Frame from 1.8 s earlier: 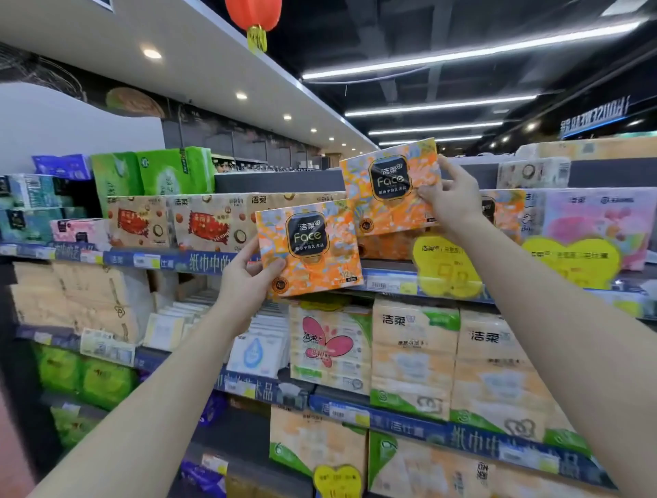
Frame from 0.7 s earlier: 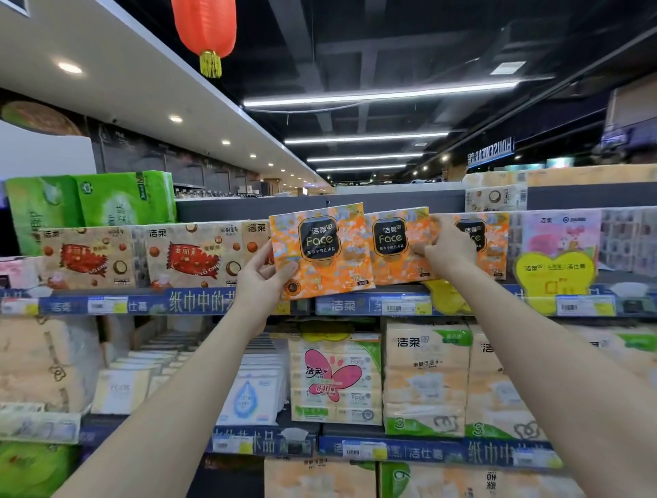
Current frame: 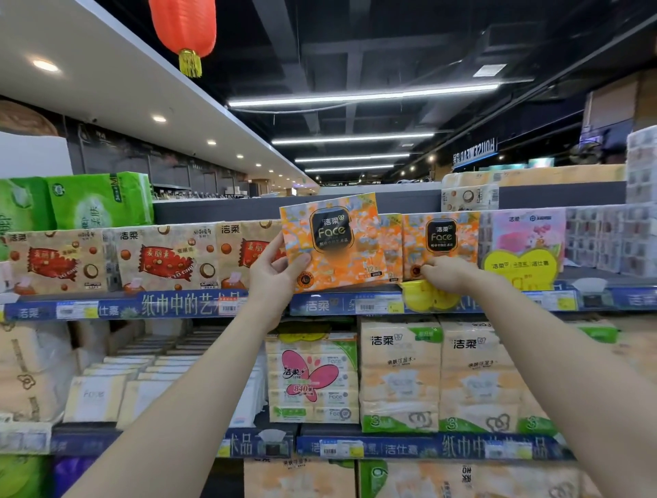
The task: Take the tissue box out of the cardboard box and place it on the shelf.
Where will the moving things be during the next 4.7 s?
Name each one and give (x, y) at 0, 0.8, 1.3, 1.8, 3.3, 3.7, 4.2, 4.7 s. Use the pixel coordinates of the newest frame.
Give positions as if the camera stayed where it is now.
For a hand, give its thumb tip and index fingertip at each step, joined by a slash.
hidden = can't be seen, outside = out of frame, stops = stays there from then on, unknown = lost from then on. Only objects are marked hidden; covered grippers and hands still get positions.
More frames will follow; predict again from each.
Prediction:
orange Face tissue pack: (335, 241) (383, 229) (441, 195) (454, 215) (440, 246) stops
left hand: (309, 256)/(289, 232) (360, 241)/(337, 217) (418, 205)/(395, 185) (442, 219)/(411, 210) (412, 230)/(406, 204) (450, 286)/(448, 262) outside outside
right hand: (421, 265)/(424, 275) (446, 269)/(434, 253) (477, 212)/(484, 182) (486, 227)/(490, 203) (468, 248)/(479, 216) (495, 276)/(485, 260) outside outside

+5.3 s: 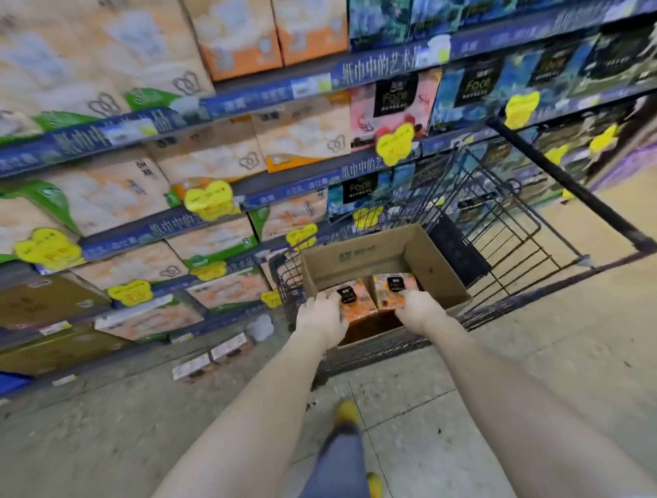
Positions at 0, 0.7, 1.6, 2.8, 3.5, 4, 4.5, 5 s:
orange Face tissue pack: (395, 290) (395, 290) (393, 290) (378, 225) (185, 168) outside outside hidden
orange Face tissue pack: (350, 301) (350, 301) (353, 296) (310, 241) (14, 228) outside outside hidden
left hand: (344, 316)/(335, 297) (355, 291)/(338, 279) (347, 299)/(328, 302) (301, 258)/(280, 250) outside outside outside unknown
right hand: (398, 308)/(397, 307) (408, 279)/(411, 280) (402, 290)/(410, 289) (396, 227)/(393, 222) (227, 170)/(220, 149) outside outside unknown

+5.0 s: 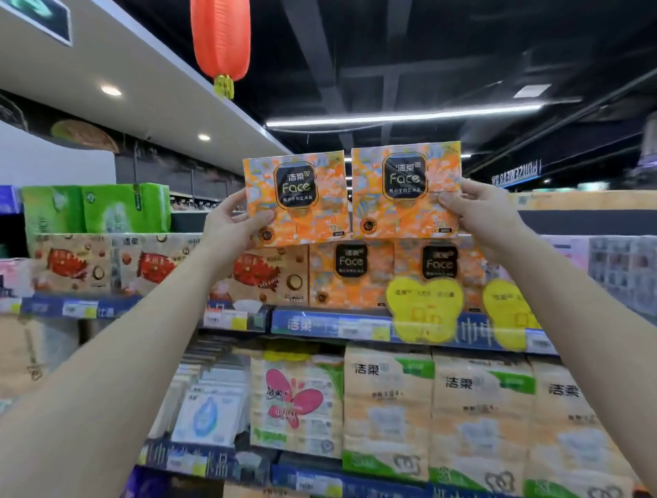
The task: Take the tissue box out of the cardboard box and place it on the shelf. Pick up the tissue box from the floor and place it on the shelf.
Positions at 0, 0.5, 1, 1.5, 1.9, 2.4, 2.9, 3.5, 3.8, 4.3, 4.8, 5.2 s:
orange Face tissue pack: (407, 190) (361, 188) (354, 202) stops
orange Face tissue pack: (298, 198) (288, 175) (302, 164) (359, 149) (432, 165) (434, 198) stops
left hand: (273, 216)/(256, 194) (268, 185)/(252, 165) (282, 177)/(268, 159) (336, 161)/(319, 141) (408, 170)/(390, 167) (407, 207)/(392, 195) (402, 208)/(391, 199) (409, 223)/(403, 213) (358, 278)/(353, 259) outside outside outside
right hand: (439, 196)/(433, 186) (386, 189)/(384, 181) (379, 204)/(381, 200) (419, 166)/(421, 154) (454, 177)/(457, 163) (454, 203)/(467, 189) (452, 206)/(457, 197) (446, 227)/(437, 206) (400, 276)/(392, 262) outside outside outside

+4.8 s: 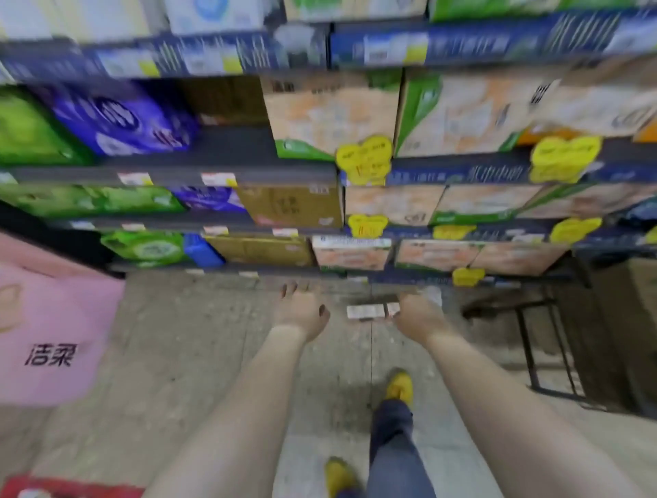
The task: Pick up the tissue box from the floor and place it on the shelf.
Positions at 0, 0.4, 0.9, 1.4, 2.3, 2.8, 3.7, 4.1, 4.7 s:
orange Face tissue pack: (395, 309) (395, 309) (395, 309) (403, 306) (421, 316) (480, 278) outside hidden hidden
orange Face tissue pack: (365, 312) (365, 312) (365, 312) (363, 306) (361, 307) (390, 269) outside hidden hidden
left hand: (324, 306)/(315, 291) (361, 302)/(353, 286) (357, 326)/(347, 311) (356, 309)/(346, 303) (353, 302)/(341, 294) (372, 260)/(360, 253) outside unknown
right hand: (399, 312)/(399, 307) (426, 307)/(425, 298) (420, 319)/(427, 308) (410, 311)/(412, 302) (430, 315)/(434, 311) (501, 272)/(502, 277) outside unknown

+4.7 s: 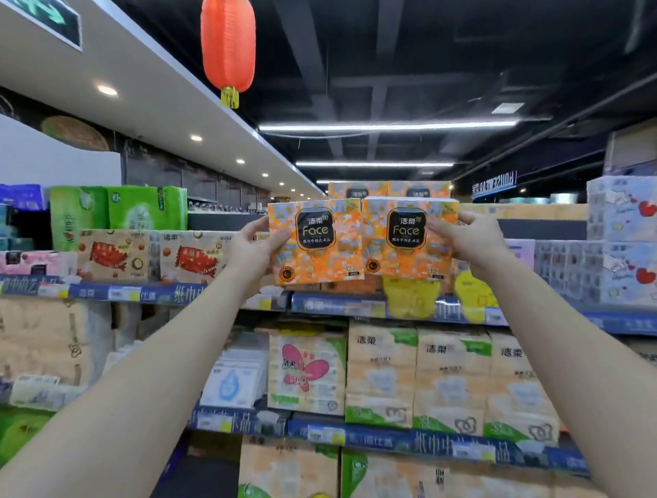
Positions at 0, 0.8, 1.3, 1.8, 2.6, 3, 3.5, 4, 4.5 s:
orange Face tissue pack: (409, 238) (359, 194) (366, 206) (363, 211) (363, 211) (374, 202) (364, 203) stops
orange Face tissue pack: (316, 240) (308, 186) (326, 193) (368, 190) (433, 204) (429, 208) stops
left hand: (291, 232)/(275, 221) (282, 181)/(273, 172) (303, 186)/(292, 176) (346, 180)/(334, 173) (409, 208)/(396, 190) (363, 200)/(351, 191) (336, 197)/(329, 208) (359, 237)/(336, 209) (358, 234)/(333, 204)
right hand: (425, 221)/(432, 217) (373, 179)/(381, 180) (371, 196)/(380, 203) (396, 177)/(396, 178) (456, 200)/(453, 199) (452, 200)/(454, 199) (439, 211)/(444, 200) (423, 235)/(439, 206) (424, 233)/(440, 202)

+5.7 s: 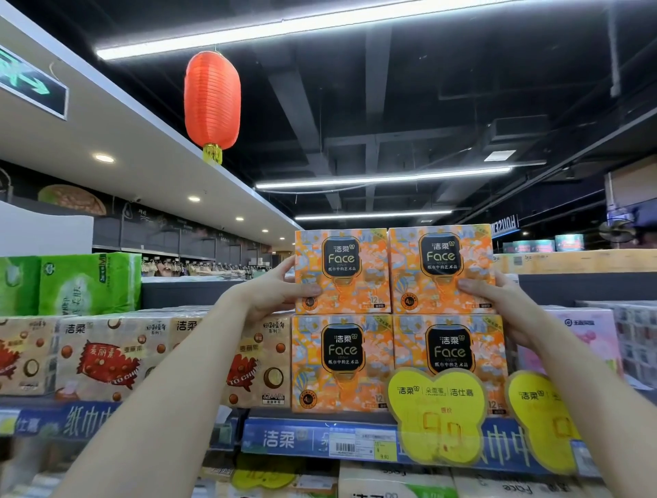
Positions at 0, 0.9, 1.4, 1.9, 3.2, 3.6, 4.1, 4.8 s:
left hand: (320, 297)/(316, 263) (316, 294)/(316, 265) (323, 296)/(308, 259) (321, 269)/(295, 240) (365, 263)/(362, 244) (372, 265)/(367, 245) (332, 221)/(305, 189) (323, 313)/(318, 284)
right hand: (461, 292)/(455, 272) (464, 290)/(459, 268) (459, 286)/(458, 270) (456, 284)/(463, 265) (416, 262)/(400, 242) (402, 265)/(389, 241) (414, 230)/(434, 179) (455, 285)/(455, 281)

